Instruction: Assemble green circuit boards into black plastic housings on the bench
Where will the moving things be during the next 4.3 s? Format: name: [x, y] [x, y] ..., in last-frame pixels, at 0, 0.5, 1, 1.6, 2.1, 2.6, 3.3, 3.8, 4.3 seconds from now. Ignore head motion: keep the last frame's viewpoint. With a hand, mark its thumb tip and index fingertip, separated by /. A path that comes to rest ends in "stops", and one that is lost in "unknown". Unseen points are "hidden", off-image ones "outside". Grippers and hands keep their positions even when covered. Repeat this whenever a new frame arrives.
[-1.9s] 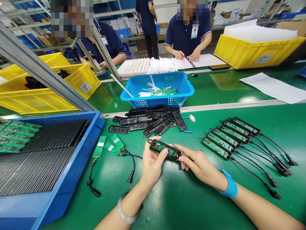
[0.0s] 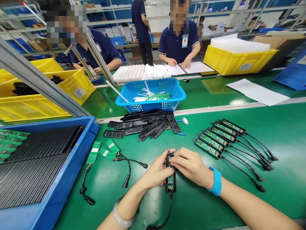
green circuit board in black housing with cable: [171, 174] [171, 176] [168, 164] [200, 162] [216, 161] stops
green circuit board in black housing with cable: [212, 142] [212, 142] [212, 142] [212, 142] [212, 142] [212, 142] [212, 142] [211, 143] [220, 135]
green circuit board in black housing with cable: [217, 138] [217, 138] [217, 138] [217, 138] [217, 138] [213, 136] [213, 136] [212, 136] [222, 129]
left hand: [175, 171]/[177, 151] [175, 173]/[179, 161] [173, 156]/[168, 145] [171, 153]/[167, 144] [170, 151]/[167, 145] [171, 152]/[169, 146] stops
right hand: [173, 163]/[169, 163] [173, 162]/[173, 165] [185, 118]/[186, 120] [199, 165]/[194, 152] [214, 135]/[222, 123] [209, 133]/[221, 123] [204, 130]/[209, 120] [208, 135]/[215, 123] [213, 131]/[226, 120]

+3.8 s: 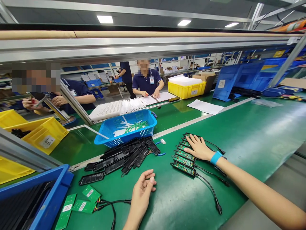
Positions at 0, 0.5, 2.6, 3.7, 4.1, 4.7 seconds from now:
green circuit board in black housing with cable: [185, 155] [190, 146] hidden hidden hidden hidden
green circuit board in black housing with cable: [184, 149] [190, 141] hidden hidden hidden hidden
green circuit board with cable: [92, 194] [92, 194] [92, 194] [160, 152] [150, 174] [150, 172]
black plastic housing: hidden hidden hidden [143, 155] [146, 177] [145, 174]
left hand: [153, 177]/[153, 172] [154, 176]/[153, 171] [117, 192]/[112, 189] [140, 165]/[141, 154] [145, 179]/[139, 168] [139, 173]/[134, 166]
right hand: [183, 149]/[186, 137] [187, 144]/[193, 132] [167, 156]/[163, 152] [158, 163]/[155, 154] [156, 178]/[149, 169] [156, 175]/[153, 169]

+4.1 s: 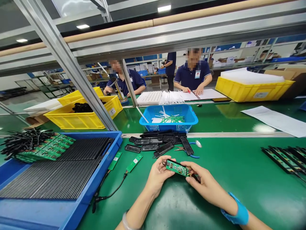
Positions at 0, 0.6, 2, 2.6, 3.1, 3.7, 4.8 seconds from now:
green circuit board with cable: [177, 168] [177, 166] [176, 169] [170, 165] [171, 165] [172, 167] [182, 190]
black plastic housing: [177, 170] [176, 166] [176, 170] [170, 166] [171, 167] [172, 169] [183, 192]
left hand: [176, 171]/[171, 158] [173, 163]/[167, 154] [179, 166]/[166, 152] [172, 162]/[162, 153] [173, 162]/[162, 151] [175, 164]/[163, 150] [187, 189]/[188, 171]
right hand: [187, 176]/[181, 164] [187, 173]/[184, 165] [182, 174]/[177, 163] [181, 177]/[184, 179] [183, 171]/[184, 184] [183, 174]/[185, 181] [184, 179]/[182, 181]

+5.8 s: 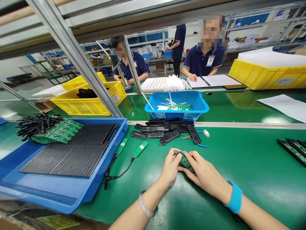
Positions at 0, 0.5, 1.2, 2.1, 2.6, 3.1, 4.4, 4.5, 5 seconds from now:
green circuit board with cable: [185, 162] [206, 160] [241, 157] stops
green circuit board with cable: [140, 149] [144, 146] [195, 148] [188, 152] [184, 156] [184, 155] [180, 153] stops
black plastic housing: [185, 163] [206, 161] [240, 158] stops
black plastic housing: hidden hidden hidden [188, 159] [185, 157] [184, 156] [180, 153] stops
left hand: [185, 154]/[183, 155] [146, 148]/[145, 142] [165, 142]/[168, 135] [185, 154]/[184, 151] [185, 156]/[173, 145] [184, 154]/[176, 146] [181, 152]/[171, 143] stops
right hand: [185, 169]/[181, 154] [214, 154]/[211, 147] [194, 158]/[193, 147] [206, 162]/[192, 152] [195, 164]/[189, 156] [195, 164]/[189, 155] [189, 163]/[196, 170] [190, 163]/[195, 171] [192, 161]/[190, 169]

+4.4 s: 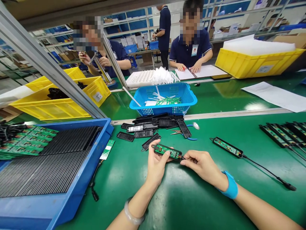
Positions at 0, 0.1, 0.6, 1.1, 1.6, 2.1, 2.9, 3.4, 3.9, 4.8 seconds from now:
green circuit board with cable: [168, 152] [168, 152] [168, 154] [171, 163] [178, 173] [178, 171] [189, 154] [206, 151] [220, 148] [220, 148]
green circuit board with cable: [107, 149] [107, 149] [107, 149] [107, 149] [107, 149] [107, 149] [107, 149] [109, 147] [154, 151] [172, 152]
black plastic housing: [168, 153] [168, 153] [168, 156] [172, 163] [179, 174] [179, 171] [189, 155] [206, 152] [221, 149] [221, 149]
black plastic housing: [151, 141] [151, 141] [151, 141] [151, 141] [151, 141] [151, 141] [151, 141] [151, 141] [158, 145] [172, 155]
left hand: [170, 150]/[160, 141] [172, 151]/[160, 141] [171, 152]/[160, 141] [174, 159]/[171, 145] [183, 170]/[183, 154] [181, 166]/[180, 154] [180, 157]/[173, 147] [121, 158]/[120, 148] [144, 154]/[142, 143] [166, 152]/[162, 141]
right hand: [179, 161]/[187, 166] [179, 160]/[186, 167] [182, 158]/[181, 166] [181, 161]/[180, 165] [181, 163]/[177, 163] [184, 151]/[185, 156] [196, 161]/[187, 147] [196, 160]/[189, 146] [170, 174]/[160, 159] [184, 163]/[175, 151]

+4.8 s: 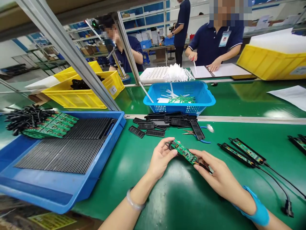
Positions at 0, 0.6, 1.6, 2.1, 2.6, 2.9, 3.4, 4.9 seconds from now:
green circuit board with cable: [185, 152] [184, 153] [182, 156] [178, 154] [178, 154] [179, 155] [180, 155] [186, 176]
black plastic housing: [184, 155] [184, 154] [181, 157] [178, 156] [177, 155] [178, 156] [178, 156] [186, 176]
left hand: [179, 151]/[175, 139] [179, 150]/[171, 133] [187, 154]/[172, 136] [182, 151]/[169, 138] [181, 151]/[170, 140] [182, 152]/[171, 139] [183, 152]/[171, 137] [189, 173]/[191, 153]
right hand: [197, 165]/[188, 152] [196, 163]/[187, 152] [191, 165]/[185, 152] [188, 168]/[187, 159] [187, 164]/[191, 176] [188, 164]/[189, 169] [187, 162]/[195, 171] [191, 161]/[192, 165]

